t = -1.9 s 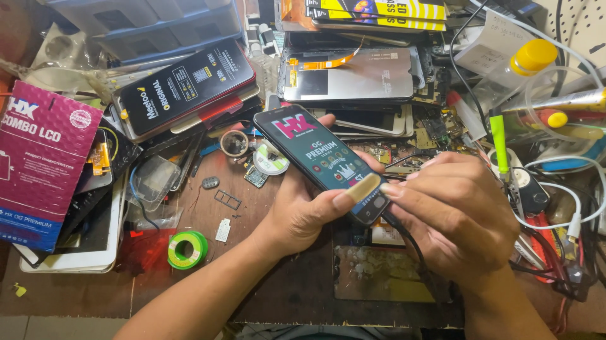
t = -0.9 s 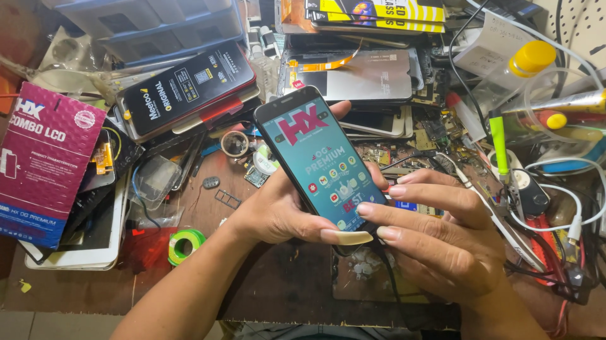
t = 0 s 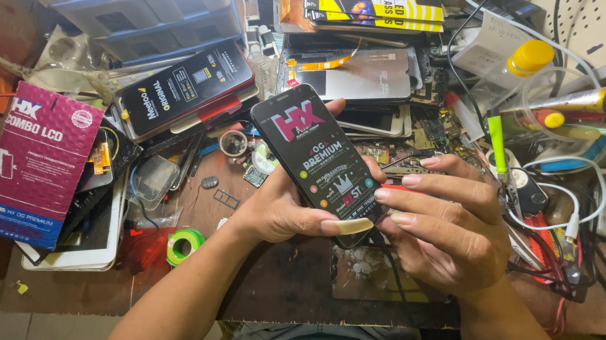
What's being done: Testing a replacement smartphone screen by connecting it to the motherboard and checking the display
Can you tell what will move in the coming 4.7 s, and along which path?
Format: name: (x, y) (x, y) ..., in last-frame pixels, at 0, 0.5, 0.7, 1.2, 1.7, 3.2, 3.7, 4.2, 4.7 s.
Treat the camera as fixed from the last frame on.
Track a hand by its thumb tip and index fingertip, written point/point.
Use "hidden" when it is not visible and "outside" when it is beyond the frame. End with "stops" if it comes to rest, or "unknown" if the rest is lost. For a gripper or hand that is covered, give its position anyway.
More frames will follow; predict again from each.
left hand: (334, 226)/(344, 105) (339, 222)/(334, 102) (337, 224)/(334, 100) (337, 221)/(333, 99) (338, 220)/(334, 102) (335, 219)/(339, 106) (335, 219)/(339, 107) (335, 215)/(334, 103) (334, 212)/(334, 103)
right hand: (386, 216)/(414, 224) (391, 216)/(425, 225) (391, 216)/(423, 225) (392, 209)/(427, 220) (386, 216)/(418, 222) (389, 219)/(412, 231) (386, 217)/(394, 221) (388, 210)/(424, 219) (383, 212)/(422, 219)

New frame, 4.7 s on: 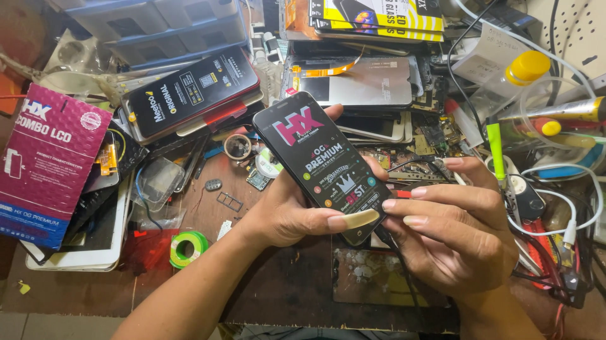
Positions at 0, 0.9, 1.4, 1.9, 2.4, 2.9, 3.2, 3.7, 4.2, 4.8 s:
black charging cable: (401, 262) (401, 261) (416, 237) (423, 226) (421, 221) (425, 230) (428, 234) stops
left hand: (341, 218)/(340, 111) (341, 220)/(342, 112) (346, 180)/(332, 133) (352, 174)/(328, 135) (355, 178)/(323, 148) (358, 179)/(338, 153) (358, 180)/(341, 156) (358, 180)/(339, 155) (357, 182)/(332, 154) (356, 185)/(324, 148)
right hand: (389, 219)/(428, 226) (392, 217)/(425, 225) (391, 195)/(412, 179) (390, 187)/(391, 173) (383, 193)/(372, 183) (381, 199)/(371, 189) (382, 196)/(373, 190) (382, 202)/(374, 194) stops

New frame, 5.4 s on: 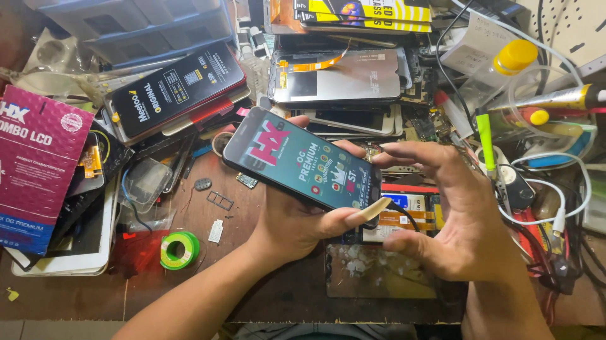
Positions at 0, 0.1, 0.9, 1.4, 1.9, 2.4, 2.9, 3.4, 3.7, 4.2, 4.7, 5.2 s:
black smartphone with printed screen film: (303, 162) (307, 167) (317, 176) (302, 237) (285, 248) (285, 246) (279, 240) stops
black charging cable: (412, 220) (411, 224) (402, 243) hidden hidden hidden (354, 272) (354, 272) (354, 272) hidden hidden hidden
left hand: (359, 211)/(312, 126) (362, 219)/(317, 124) (354, 249)/(347, 134) (259, 196)/(263, 142) (257, 257)/(266, 186) (278, 272)/(302, 226) (311, 291)/(320, 234) (314, 286)/(326, 232) (313, 282)/(325, 232) (317, 288)/(322, 233) (311, 288)/(324, 233) (315, 299)/(323, 229)
right hand: (387, 240)/(393, 148) (377, 242)/(393, 144) (350, 247)/(383, 161) (333, 285)/(356, 214) (307, 289)/(327, 231) (306, 285)/(324, 222) (343, 276)/(345, 226) (353, 274)/(355, 234) (346, 282)/(346, 245) (339, 281)/(327, 265) (343, 279)/(339, 267) (348, 280)/(346, 268)

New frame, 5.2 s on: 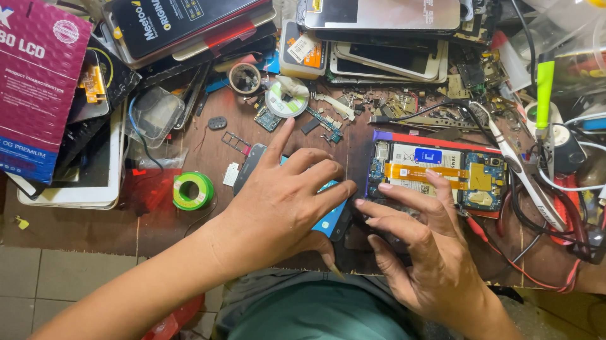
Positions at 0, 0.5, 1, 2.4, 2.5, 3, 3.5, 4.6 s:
left hand: (331, 253)/(347, 183) (330, 253)/(349, 183) (332, 253)/(348, 184) (267, 224)/(246, 158) (268, 222)/(245, 158) (263, 222)/(241, 169) (260, 217)/(244, 173) (265, 222)/(266, 159)
right hand: (374, 237)/(375, 225) (384, 229)/(396, 211) (362, 232)/(377, 211) (321, 247)/(349, 200) (322, 243)/(347, 199) (317, 239)/(340, 199) (317, 239)/(335, 208) (329, 237)/(349, 200)

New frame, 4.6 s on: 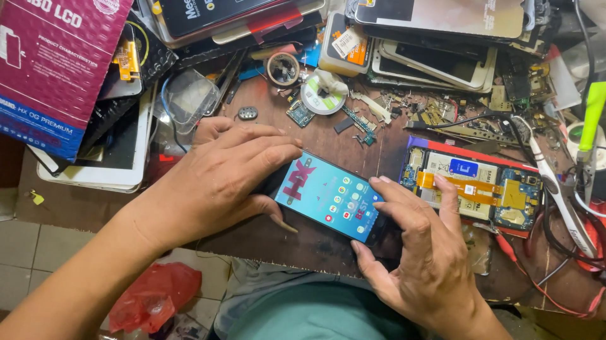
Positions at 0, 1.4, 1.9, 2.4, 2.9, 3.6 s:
left hand: (287, 219)/(296, 155) (291, 230)/(302, 153) (353, 239)/(366, 192) (366, 260)/(384, 200) (380, 255)/(389, 200) (388, 227)/(390, 206)
right hand: (353, 241)/(382, 206) (356, 244)/(383, 203) (355, 244)/(399, 198) (403, 243)/(450, 202) (411, 240)/(439, 214) (398, 243)/(401, 225)

